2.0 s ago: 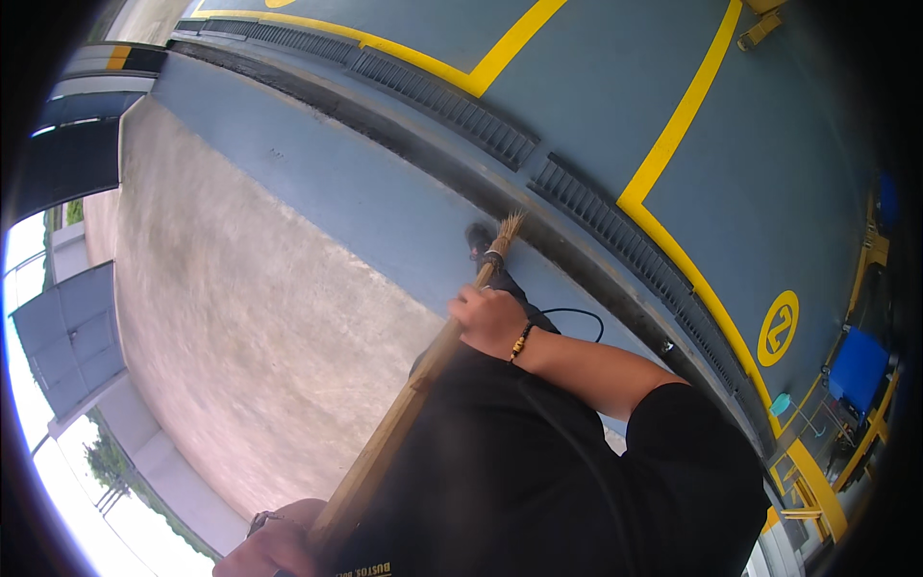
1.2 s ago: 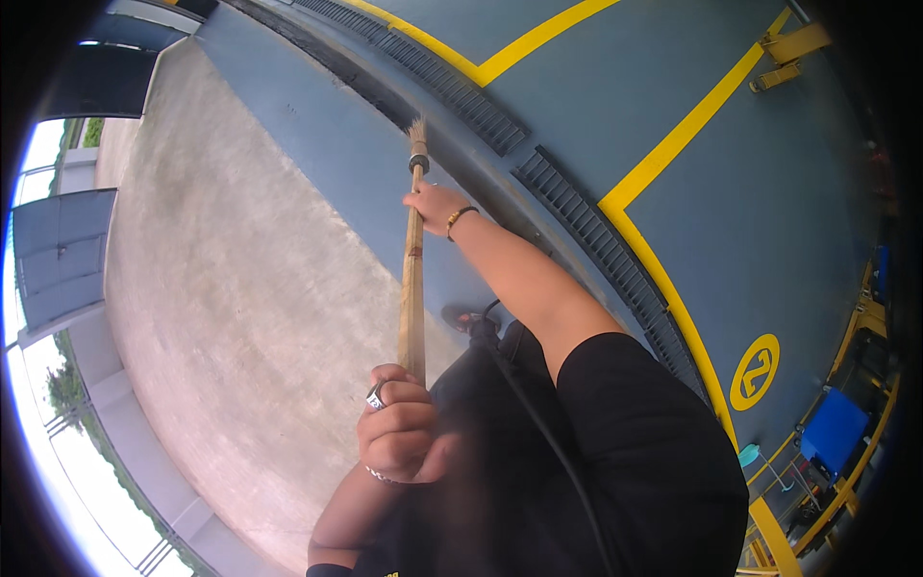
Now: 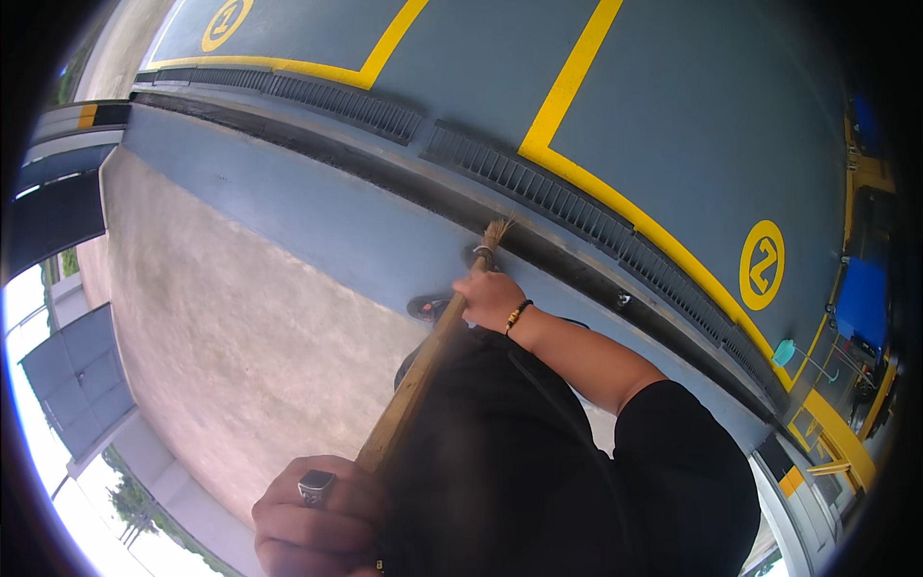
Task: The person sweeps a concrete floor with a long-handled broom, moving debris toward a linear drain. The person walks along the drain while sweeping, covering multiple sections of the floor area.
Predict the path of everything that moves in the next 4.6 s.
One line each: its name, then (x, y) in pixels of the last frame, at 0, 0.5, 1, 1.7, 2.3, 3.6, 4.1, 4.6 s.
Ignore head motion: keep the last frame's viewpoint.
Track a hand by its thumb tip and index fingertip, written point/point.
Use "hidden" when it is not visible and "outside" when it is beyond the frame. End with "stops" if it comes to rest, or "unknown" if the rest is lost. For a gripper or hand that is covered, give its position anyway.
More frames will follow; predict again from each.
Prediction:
wooden-handled broom: (436, 346) (337, 289) (437, 303) (381, 277) (415, 337) (387, 334) (413, 268) (398, 290)
left hand: (393, 567)/(352, 561) (386, 484)/(343, 484) (373, 377)/(348, 392) (411, 401)/(384, 415) (301, 532)/(283, 519) outside (363, 312)/(355, 326) outside/(281, 565)
right hand: (462, 309)/(466, 296) (347, 246)/(357, 239) (465, 291)/(474, 281) (389, 240)/(393, 234) (457, 315)/(466, 300) (410, 308)/(418, 291) (432, 262)/(440, 253) (418, 282)/(429, 266)

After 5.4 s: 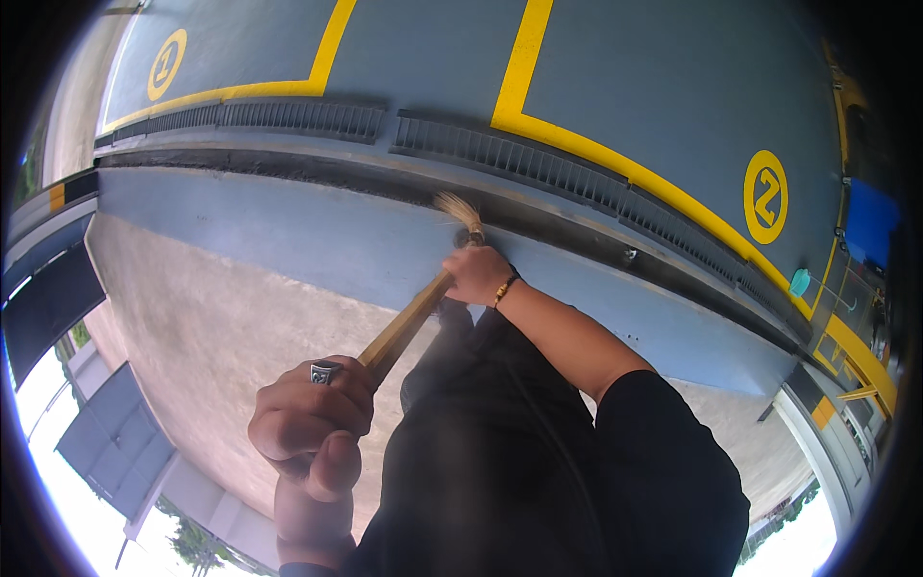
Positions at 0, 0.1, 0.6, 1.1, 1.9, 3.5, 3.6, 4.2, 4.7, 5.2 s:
wooden-handled broom: (423, 304) (454, 310) (335, 380) (427, 326) (327, 354) (418, 325) (433, 330) (367, 408) (414, 333) (522, 427)
left hand: (352, 442)/(334, 440) (385, 435)/(360, 433) outside (417, 488)/(391, 488) outside/(343, 576) (435, 450)/(407, 454) (453, 458)/(422, 461) outside (401, 463)/(394, 452) outside
right hand: (445, 291)/(454, 275) (476, 296)/(487, 280) (371, 334)/(376, 308) (448, 281)/(451, 267) (344, 295)/(346, 281) (426, 292)/(432, 280) (440, 295)/(447, 284) (397, 352)/(409, 332) (429, 291)/(435, 279) (506, 363)/(516, 346)

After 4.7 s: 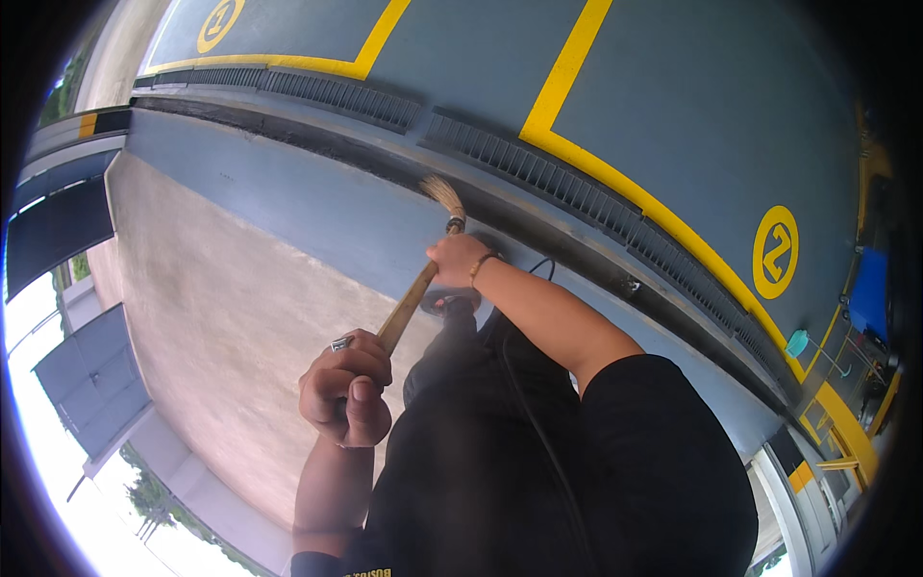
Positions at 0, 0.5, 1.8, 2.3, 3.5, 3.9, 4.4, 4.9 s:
wooden-handled broom: (411, 300) (500, 411) (572, 504) (567, 483) (579, 483) (553, 502) (560, 397) (556, 406)
left hand: (373, 395)/(368, 389) outside outside (580, 559)/(580, 561) (604, 546)/(598, 550) (600, 575)/outside outside outside
right hand: (432, 274)/(440, 264) (494, 356)/(507, 340) (580, 449)/(580, 441) (562, 431)/(560, 424) (571, 436)/(568, 429) (540, 445)/(528, 442) (543, 420)/(533, 408) (534, 412)/(530, 406)

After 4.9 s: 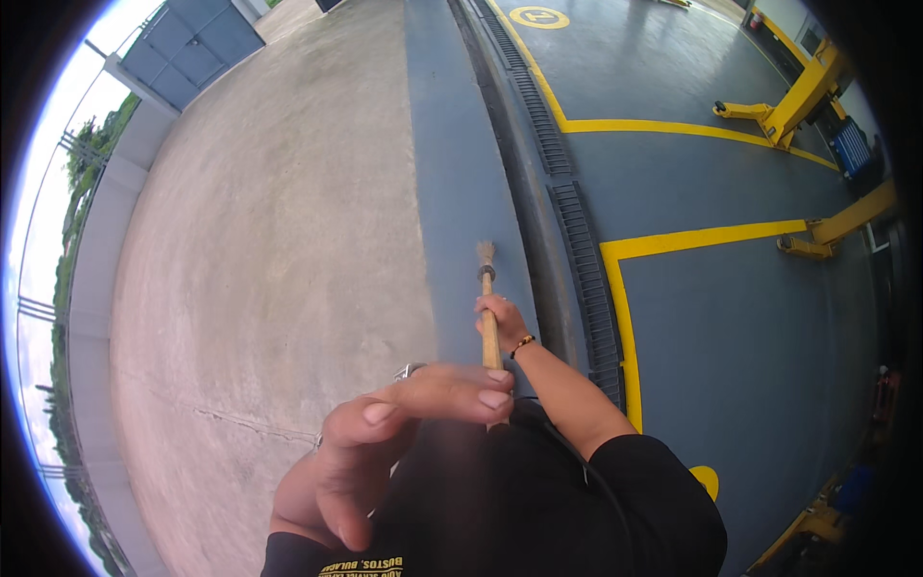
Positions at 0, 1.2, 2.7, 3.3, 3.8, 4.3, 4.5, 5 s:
wooden-handled broom: (490, 335) (494, 350) (504, 181) (553, 154) (559, 241) (586, 283) (585, 242) (552, 216)
left hand: (365, 558)/(432, 416) (505, 451)/(468, 427) (505, 151)/(477, 140) (604, 143)/(573, 127) (615, 221)/(603, 204) (636, 226)/(628, 210) (654, 139)/(621, 137) (608, 199)/(590, 182)
right hand: (472, 321)/(477, 312) (477, 342)/(484, 341) (481, 199)/(487, 202) (520, 156)/(522, 162) (528, 257)/(531, 259) (551, 306)/(556, 309) (538, 267)/(545, 270) (526, 237)/(529, 240)

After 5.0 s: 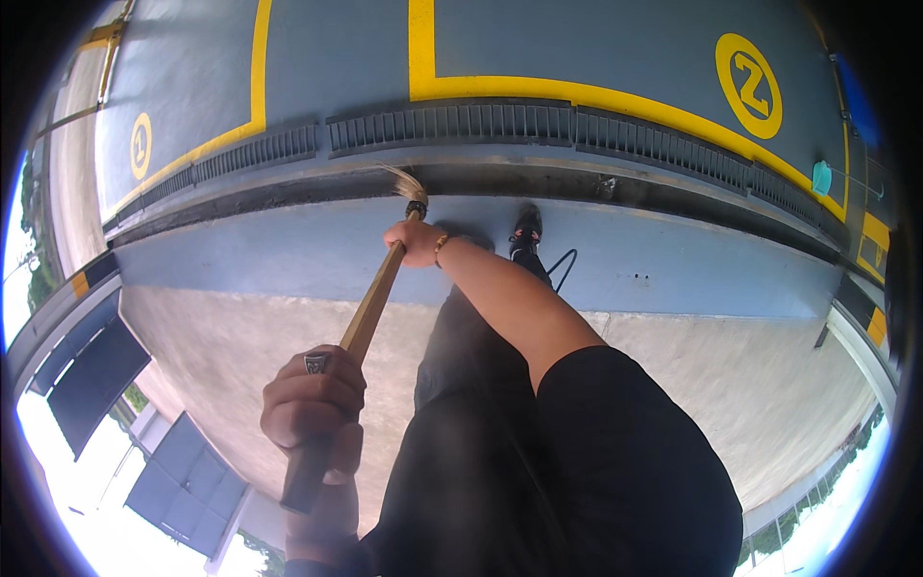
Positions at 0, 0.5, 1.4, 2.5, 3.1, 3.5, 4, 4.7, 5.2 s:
wooden-handled broom: (378, 291) (462, 326) (534, 309) (543, 305) (463, 377) (526, 301) (503, 389) (557, 329) (575, 362)
left hand: (370, 431)/(339, 421) outside/(369, 558) (536, 470)/(503, 457) (559, 456)/(531, 448) outside (552, 449)/(535, 448) outside (565, 477)/(556, 472) outside/(525, 575)
right hand: (399, 253)/(404, 249) (472, 272)/(478, 267) (532, 264)/(538, 262) (543, 259)/(546, 255) (451, 304)/(458, 296) (521, 248)/(524, 244) (498, 306)/(507, 303) (555, 272)/(555, 267) (568, 296)/(572, 290)

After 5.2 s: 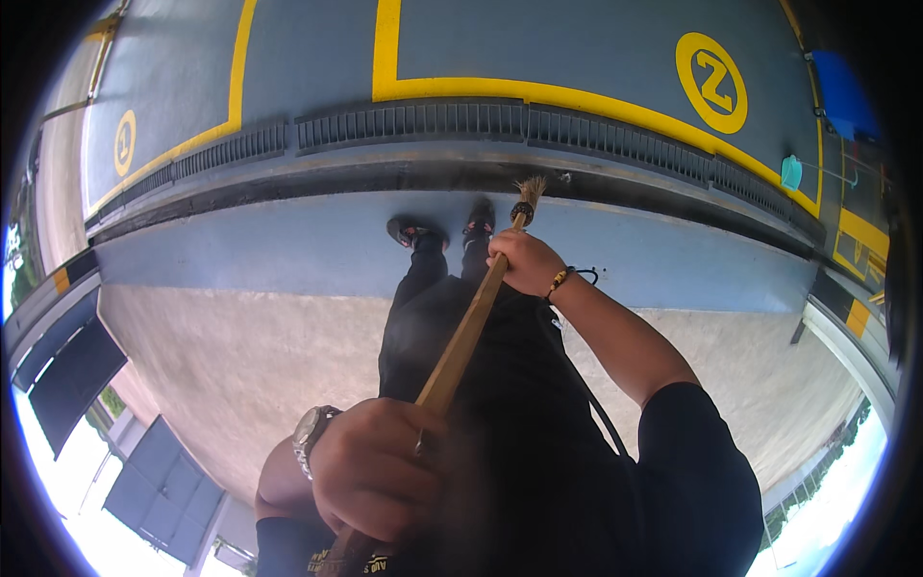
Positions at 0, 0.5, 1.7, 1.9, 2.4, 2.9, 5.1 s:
wooden-handled broom: (479, 307) (328, 306) (483, 262) (556, 264) (541, 299) (514, 289) (675, 331)
left hand: (419, 537)/(408, 515) (289, 531)/(291, 514) (529, 388)/(513, 367) (613, 385)/(605, 361) (586, 508)/(588, 489) (634, 440)/(627, 437) (804, 493)/(783, 515)
right hand: (492, 265)/(497, 259) (350, 268)/(352, 259) (471, 231)/(479, 225) (530, 231)/(537, 227) (519, 242)/(527, 238) (471, 245)/(467, 237) (600, 285)/(598, 272)

